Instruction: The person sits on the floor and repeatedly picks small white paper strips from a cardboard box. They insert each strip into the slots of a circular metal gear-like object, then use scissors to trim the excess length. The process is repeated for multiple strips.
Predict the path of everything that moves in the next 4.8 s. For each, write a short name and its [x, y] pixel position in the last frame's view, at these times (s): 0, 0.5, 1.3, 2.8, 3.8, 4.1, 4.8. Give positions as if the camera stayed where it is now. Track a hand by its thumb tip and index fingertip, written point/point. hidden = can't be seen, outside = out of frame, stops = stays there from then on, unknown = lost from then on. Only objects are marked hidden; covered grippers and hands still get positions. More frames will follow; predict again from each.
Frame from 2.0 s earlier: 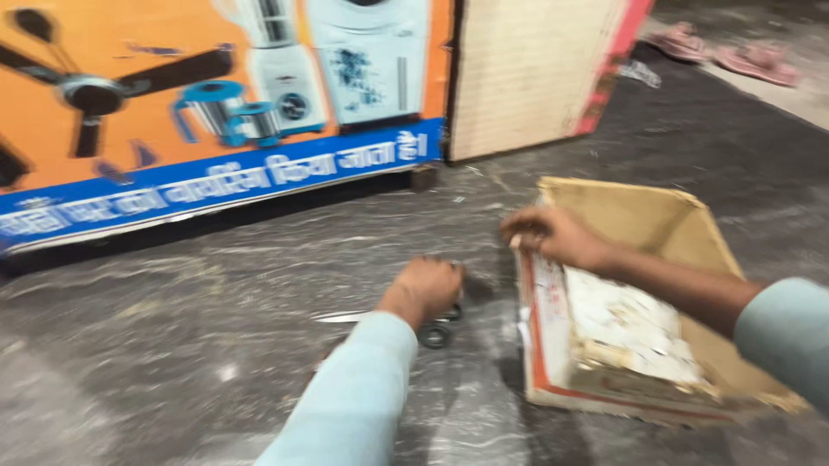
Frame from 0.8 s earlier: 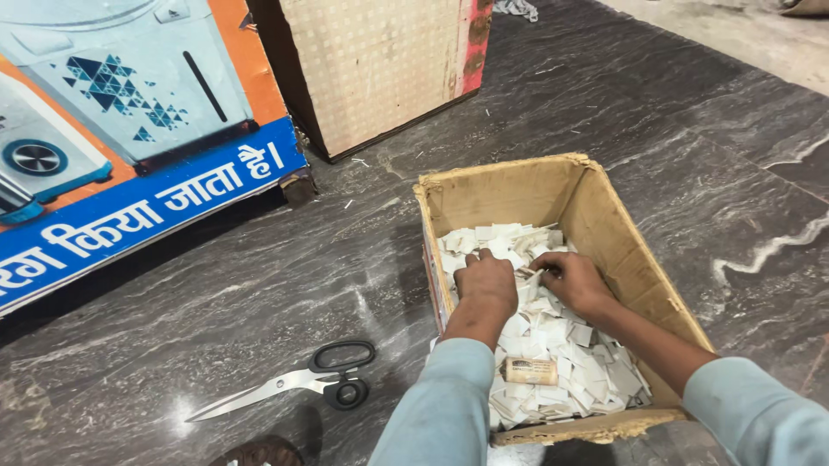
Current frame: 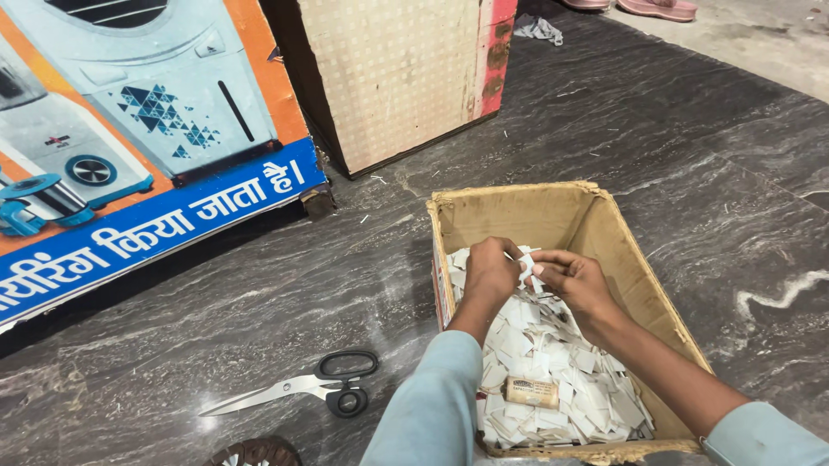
left hand: [523, 266]/[520, 260] [517, 258]/[517, 253] [507, 266]/[501, 260] [497, 246]/[499, 246] [517, 251]/[512, 251] [497, 243]/[495, 243] [508, 242]/[502, 244]
right hand: [535, 269]/[528, 260] [538, 266]/[530, 258] [521, 273]/[513, 273] [538, 258]/[522, 249] [539, 258]/[529, 256] [542, 257]/[532, 259] [544, 255]/[537, 256]

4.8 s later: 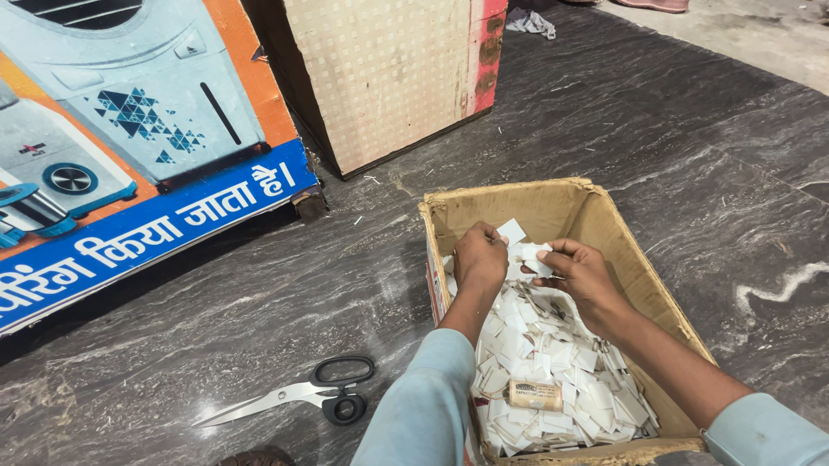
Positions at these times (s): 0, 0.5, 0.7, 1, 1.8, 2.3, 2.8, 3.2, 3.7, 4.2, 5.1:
small white paper strip: [536, 259] [545, 248] [535, 252] [537, 254] [498, 217] [340, 328] [309, 366] [321, 361] [326, 357] [307, 372] [304, 368]
left hand: [505, 240]/[499, 242] [516, 248]/[501, 230] [527, 252]/[521, 246] [522, 248]/[518, 247] [478, 227]/[489, 213] [278, 345]/[268, 336] [320, 385]/[307, 374] [298, 370]/[306, 363] [301, 367]/[308, 365] [285, 390]/[279, 383] [292, 375]/[290, 373]
right hand: [541, 252]/[535, 253] [542, 252]/[541, 234] [536, 251]/[535, 246] [540, 250]/[542, 253] [501, 222]/[494, 208] [350, 325]/[347, 320] [314, 369]/[314, 367] [335, 369]/[326, 362] [342, 361]/[326, 347] [315, 379]/[297, 362] [318, 366]/[303, 358]

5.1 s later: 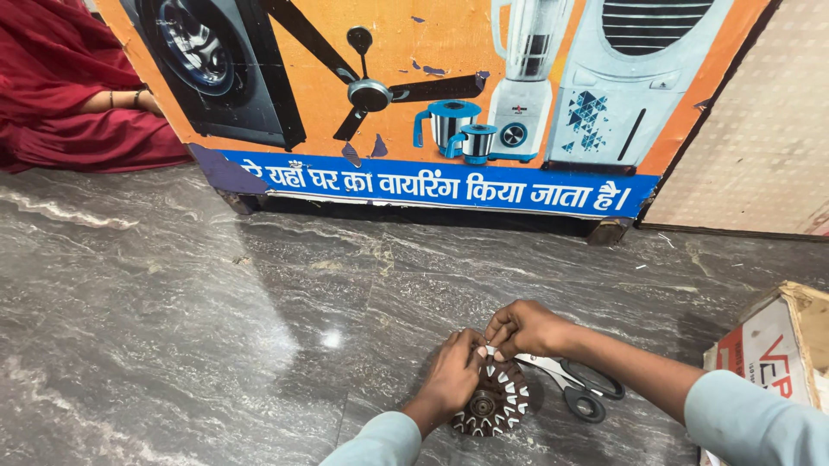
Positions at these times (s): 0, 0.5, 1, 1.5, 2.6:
left hand: [484, 348]/[479, 346] [488, 345]/[479, 340] [480, 315]/[469, 319] [442, 275]/[456, 339] [470, 289]/[478, 350]
right hand: [499, 358]/[489, 343] [498, 352]/[493, 322] [488, 348]/[477, 323] [570, 212]/[563, 292] [538, 239]/[539, 314]

